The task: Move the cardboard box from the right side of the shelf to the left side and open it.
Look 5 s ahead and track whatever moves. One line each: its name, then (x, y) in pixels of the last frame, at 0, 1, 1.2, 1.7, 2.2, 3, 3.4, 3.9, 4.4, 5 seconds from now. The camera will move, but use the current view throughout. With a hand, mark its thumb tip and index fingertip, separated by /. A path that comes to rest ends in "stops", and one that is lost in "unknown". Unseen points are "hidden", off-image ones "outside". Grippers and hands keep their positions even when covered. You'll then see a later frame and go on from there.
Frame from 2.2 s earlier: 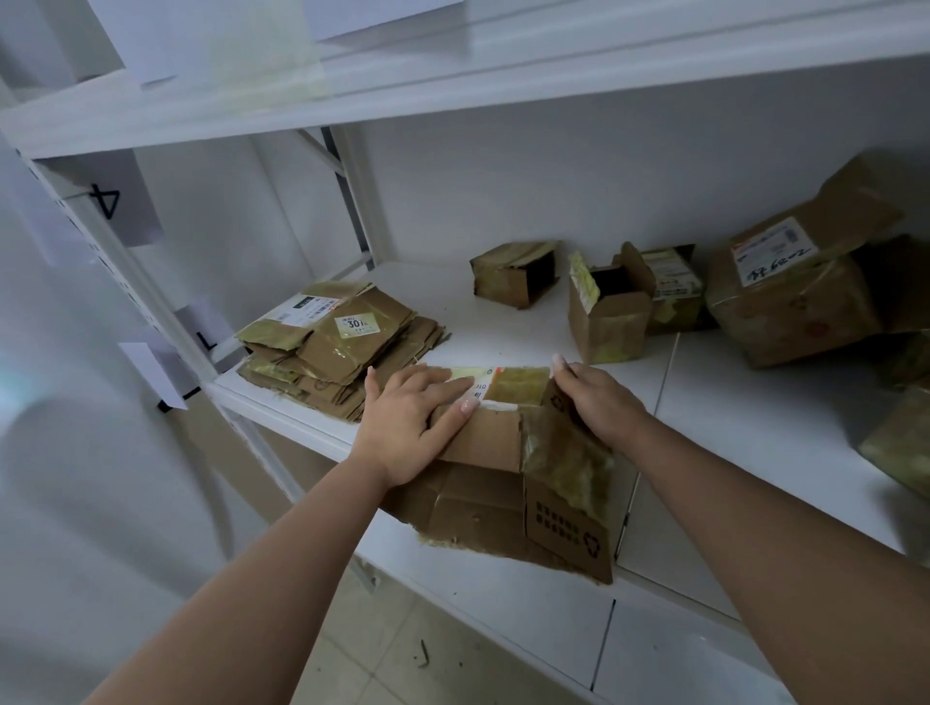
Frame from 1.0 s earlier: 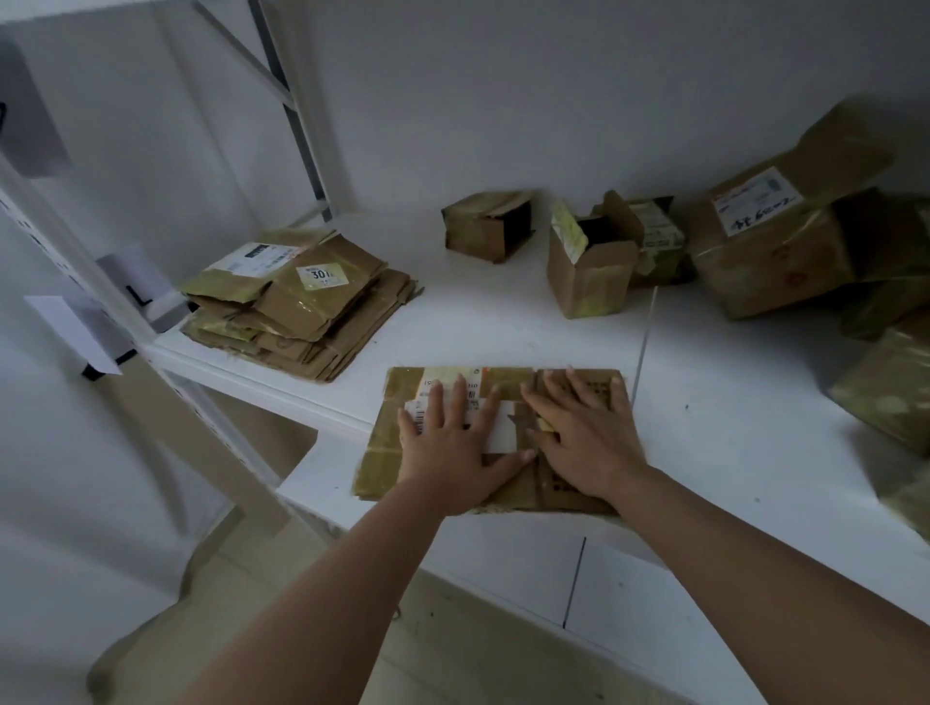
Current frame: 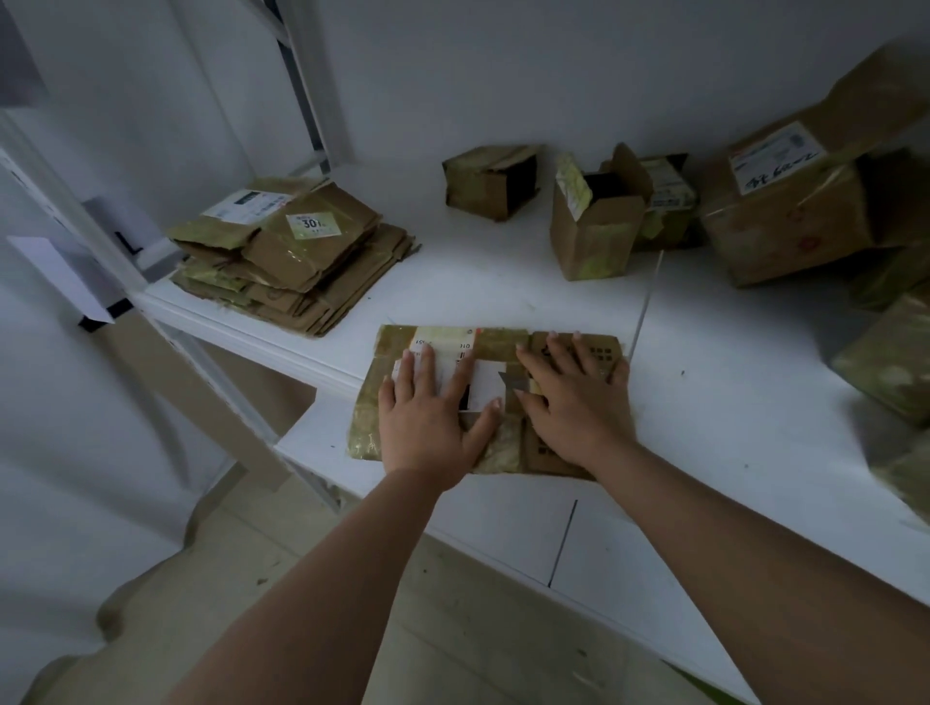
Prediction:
cardboard box with white label and recycling marks: (494, 400) (487, 363) (466, 306) (286, 182) (303, 257) (318, 274) (319, 275) (314, 267) (292, 236) (276, 229)
yellow utility knife: (523, 384) (584, 343) (558, 293) (353, 182) (344, 252) (321, 254) (321, 252) (333, 233) (364, 212) (511, 262)
left hand: (496, 398)/(469, 345) (455, 355)/(376, 303) (431, 294)/(354, 233) (201, 148)/(156, 84) (238, 240)/(215, 206) (287, 257)/(293, 217) (287, 256)/(296, 217) (284, 255)/(290, 211) (269, 206)/(273, 161) (414, 231)/(429, 177)
right hand: (519, 383)/(518, 339) (579, 376)/(595, 327) (562, 316)/(580, 277) (351, 201)/(368, 152) (340, 270)/(356, 237) (315, 253)/(328, 226) (317, 254)/(330, 223) (317, 224)/(332, 217) (355, 207)/(369, 215) (502, 254)/(518, 267)

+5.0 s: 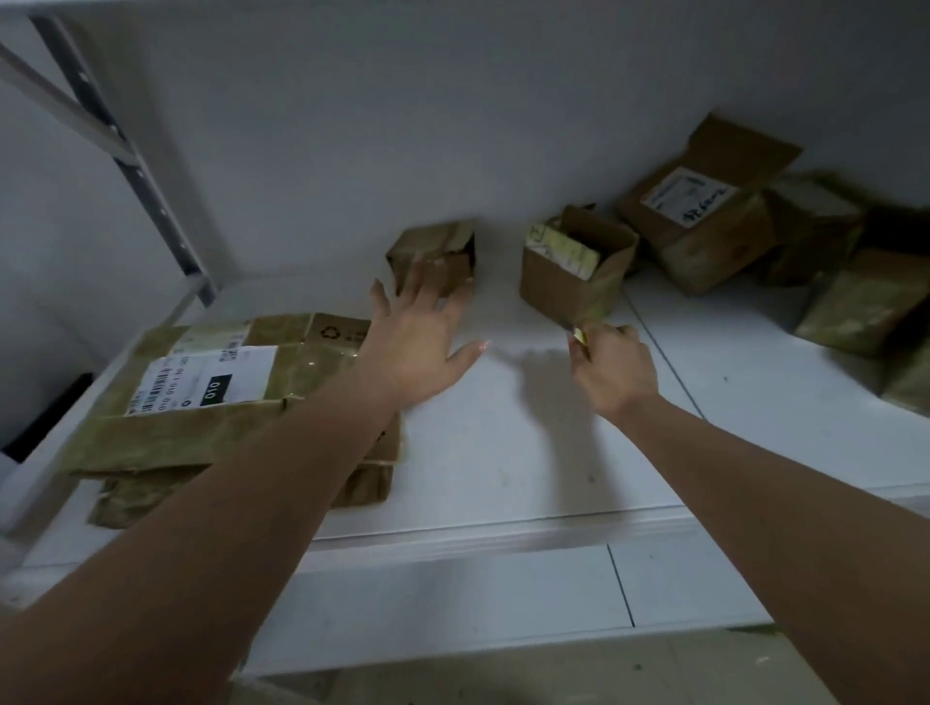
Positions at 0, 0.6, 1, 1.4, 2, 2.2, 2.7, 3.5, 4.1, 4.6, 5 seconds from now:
small cardboard box with yellow-labeled flap: (575, 269) (569, 259) (604, 313) (603, 385) (587, 398) (583, 397) (581, 405) (591, 407) (580, 413) (584, 420) (584, 423)
yellow utility knife: (578, 336) (695, 306) (708, 309) (731, 368) (745, 388) (750, 376) (688, 372) (695, 408) (777, 441) (787, 434) (763, 432)
left hand: (483, 336)/(465, 276) (623, 291)/(633, 251) (623, 307)/(639, 262) (610, 429)/(594, 392) (718, 399)/(664, 344) (683, 394)/(649, 345) (680, 406)/(655, 351) (693, 392)/(649, 356) (697, 394)/(642, 370) (710, 386)/(645, 387) (710, 384)/(642, 383)
right hand: (574, 331)/(580, 337) (700, 306)/(692, 309) (707, 308)/(700, 311) (736, 375)/(739, 343) (762, 394)/(746, 385) (760, 378)/(750, 389) (700, 377)/(686, 393) (705, 415)/(706, 420) (781, 455)/(794, 468) (792, 438)/(802, 441) (776, 436)/(764, 431)

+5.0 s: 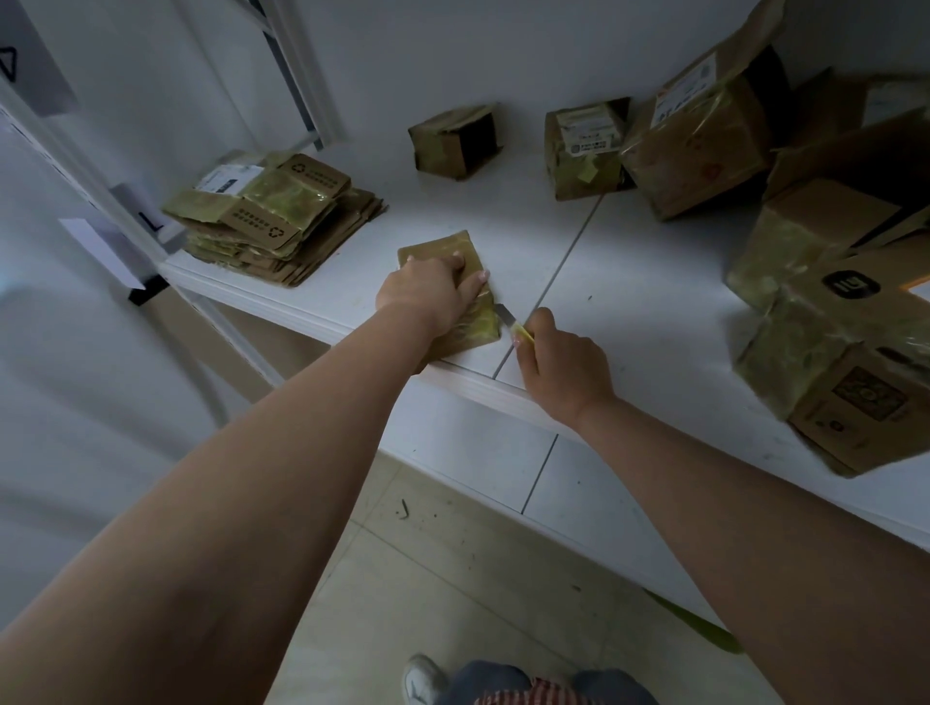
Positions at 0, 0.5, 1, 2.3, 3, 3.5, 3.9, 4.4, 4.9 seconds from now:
small cardboard box with yellow-labeled flap: (450, 295) (449, 293) (450, 297) (438, 276) (437, 280) (428, 282) (423, 285) (422, 284) (429, 293)
yellow utility knife: (517, 327) (516, 326) (514, 329) (515, 303) (508, 317) (530, 301) (517, 305) (469, 327) (471, 364)
left hand: (483, 268)/(457, 259) (482, 267)/(457, 265) (482, 264)/(455, 268) (444, 291)/(458, 256) (432, 285)/(456, 254) (438, 291)/(428, 250) (410, 297)/(414, 278) (412, 297)/(421, 263) (416, 300)/(421, 263)
right hand: (517, 331)/(532, 332) (515, 330)/(529, 331) (525, 342)/(527, 330) (521, 305)/(529, 310) (513, 320)/(519, 319) (530, 306)/(541, 310) (524, 311)/(529, 310) (465, 330)/(439, 302) (455, 363)/(445, 341)

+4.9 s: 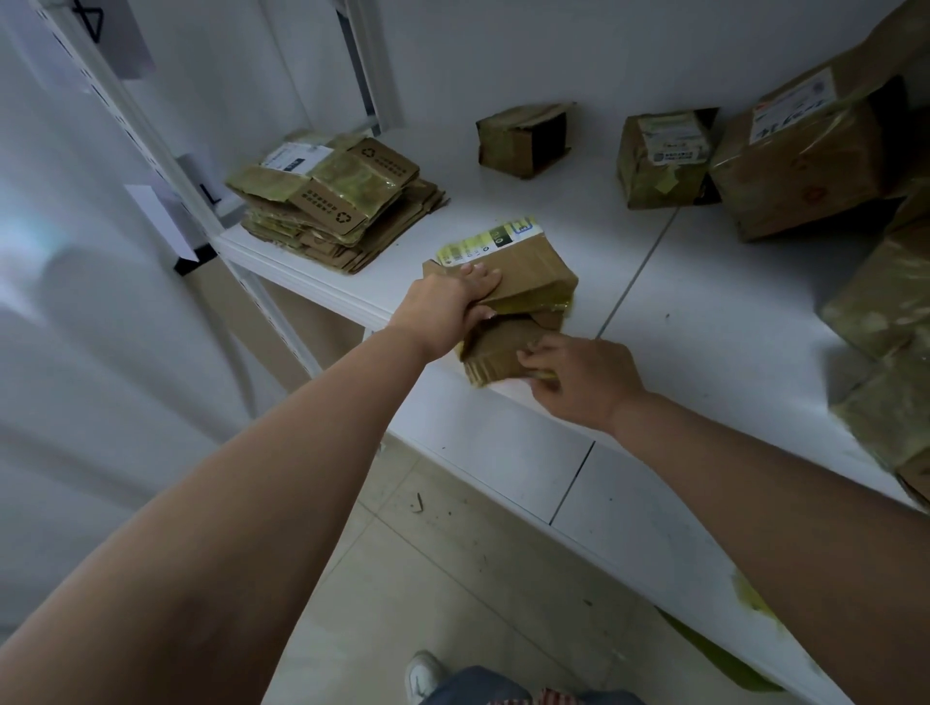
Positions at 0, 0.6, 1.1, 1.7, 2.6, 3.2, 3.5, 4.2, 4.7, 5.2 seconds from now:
small cardboard box with yellow-labeled flap: (504, 295) (500, 293) (493, 291) (499, 290) (476, 292) (475, 305) (479, 302) (501, 331) (510, 307) (505, 314)
yellow utility knife: (541, 374) (572, 316) (536, 309) (556, 306) (524, 297) (536, 319) (554, 341) (548, 371) (593, 265) (539, 311)
left hand: (491, 301)/(498, 264) (479, 334)/(494, 272) (481, 321)/(496, 269) (502, 330)/(494, 274) (471, 308)/(453, 274) (461, 377)/(444, 279) (437, 384)/(449, 276) (444, 396)/(451, 366) (467, 269)/(445, 252) (520, 323)/(498, 271)
right hand: (525, 371)/(513, 346) (567, 328)/(572, 281) (550, 317)/(555, 296) (556, 302)/(548, 284) (510, 302)/(536, 281) (539, 323)/(520, 269) (561, 340)/(534, 275) (540, 370)/(547, 335) (598, 276)/(593, 234) (523, 302)/(529, 260)

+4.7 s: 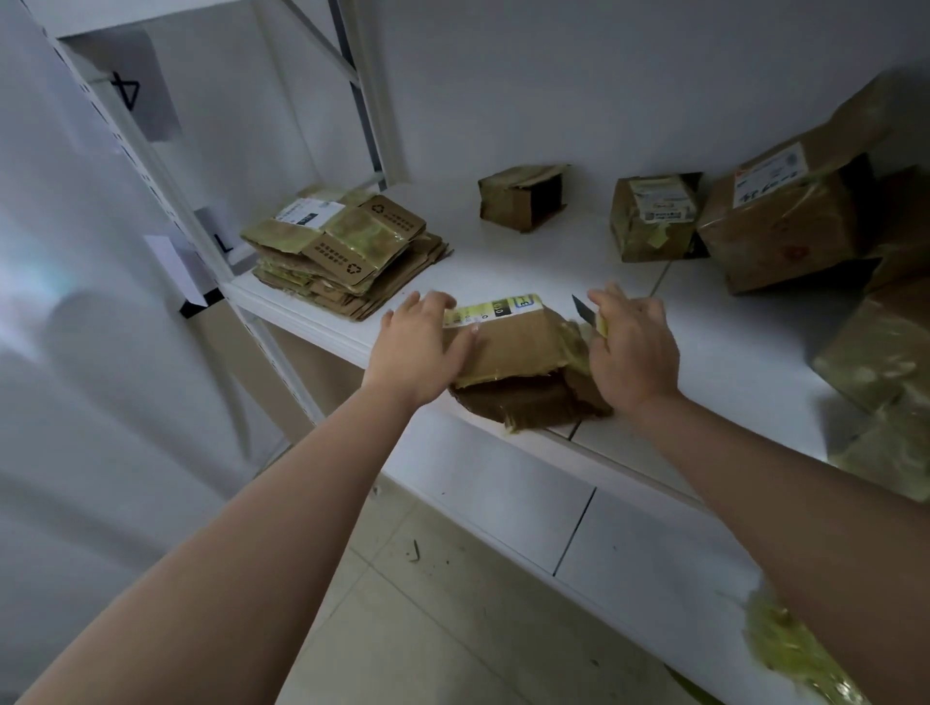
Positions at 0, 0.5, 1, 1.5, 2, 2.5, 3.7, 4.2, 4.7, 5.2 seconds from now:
small cardboard box with yellow-labeled flap: (516, 358) (511, 365) (509, 374) (507, 375) (519, 369) (497, 366) (337, 203) (353, 244) (354, 255) (355, 258)
yellow utility knife: (594, 318) (542, 360) (530, 368) (526, 369) (582, 326) (569, 344) (365, 197) (356, 239) (354, 246) (353, 250)
left hand: (475, 322)/(453, 305) (525, 372)/(503, 321) (524, 382)/(508, 343) (524, 383)/(507, 343) (527, 373)/(482, 324) (482, 364)/(431, 347) (289, 189)/(289, 166) (321, 224)/(324, 194) (333, 243)/(342, 216) (334, 253)/(341, 220)
right hand: (599, 328)/(593, 289) (527, 351)/(532, 311) (518, 367)/(522, 331) (518, 369)/(522, 329) (571, 324)/(567, 341) (563, 337)/(574, 340) (356, 204)/(374, 190) (351, 242)/(361, 217) (348, 245)/(359, 220) (346, 250)/(359, 224)

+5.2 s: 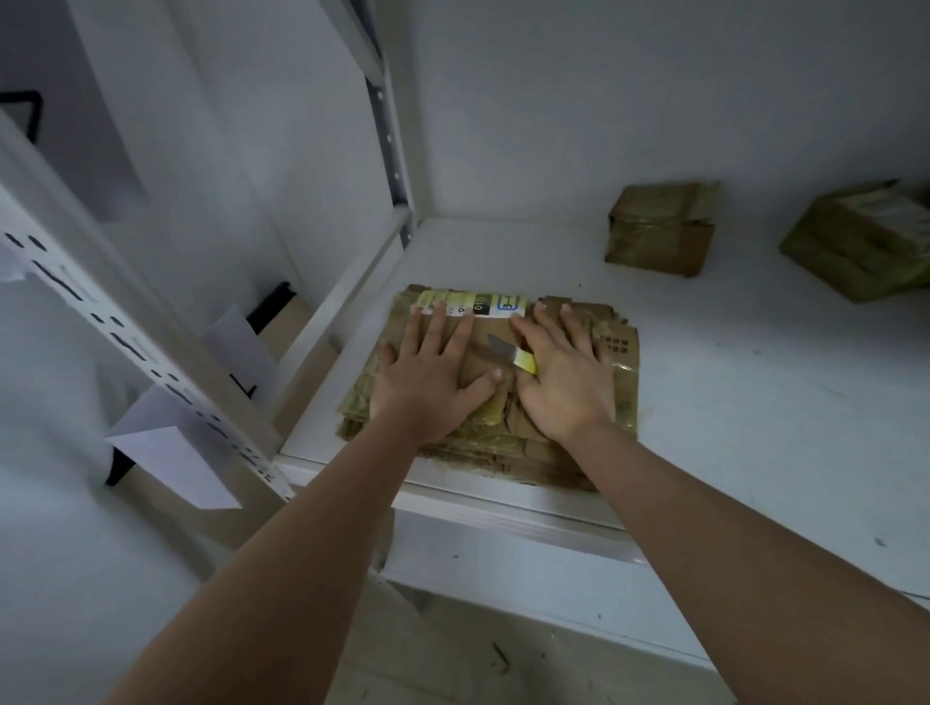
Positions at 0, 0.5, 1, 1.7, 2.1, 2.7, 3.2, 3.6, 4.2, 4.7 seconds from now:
small cardboard box with yellow-labeled flap: (491, 359) (498, 338) (507, 319) (472, 316) stops
small taped cardboard box: (661, 227) (661, 227) (661, 227) (661, 227) (661, 227) (660, 229) (734, 269) (879, 331) (811, 449) (771, 443)
yellow utility knife: (519, 358) (664, 306) (720, 352) outside outside (716, 239) (815, 265) outside outside outside
left hand: (495, 369)/(466, 306) (498, 342)/(457, 333) (572, 309)/(535, 255) (815, 407)/(814, 348) (852, 364)/(839, 308) (684, 279)/(673, 229) (732, 328)/(729, 258) outside outside/(923, 309) (903, 442)/(854, 380)
right hand: (512, 361)/(513, 312) (644, 300)/(631, 327) (713, 346)/(700, 377) outside outside (708, 249)/(694, 242) (817, 283)/(767, 285) outside outside outside

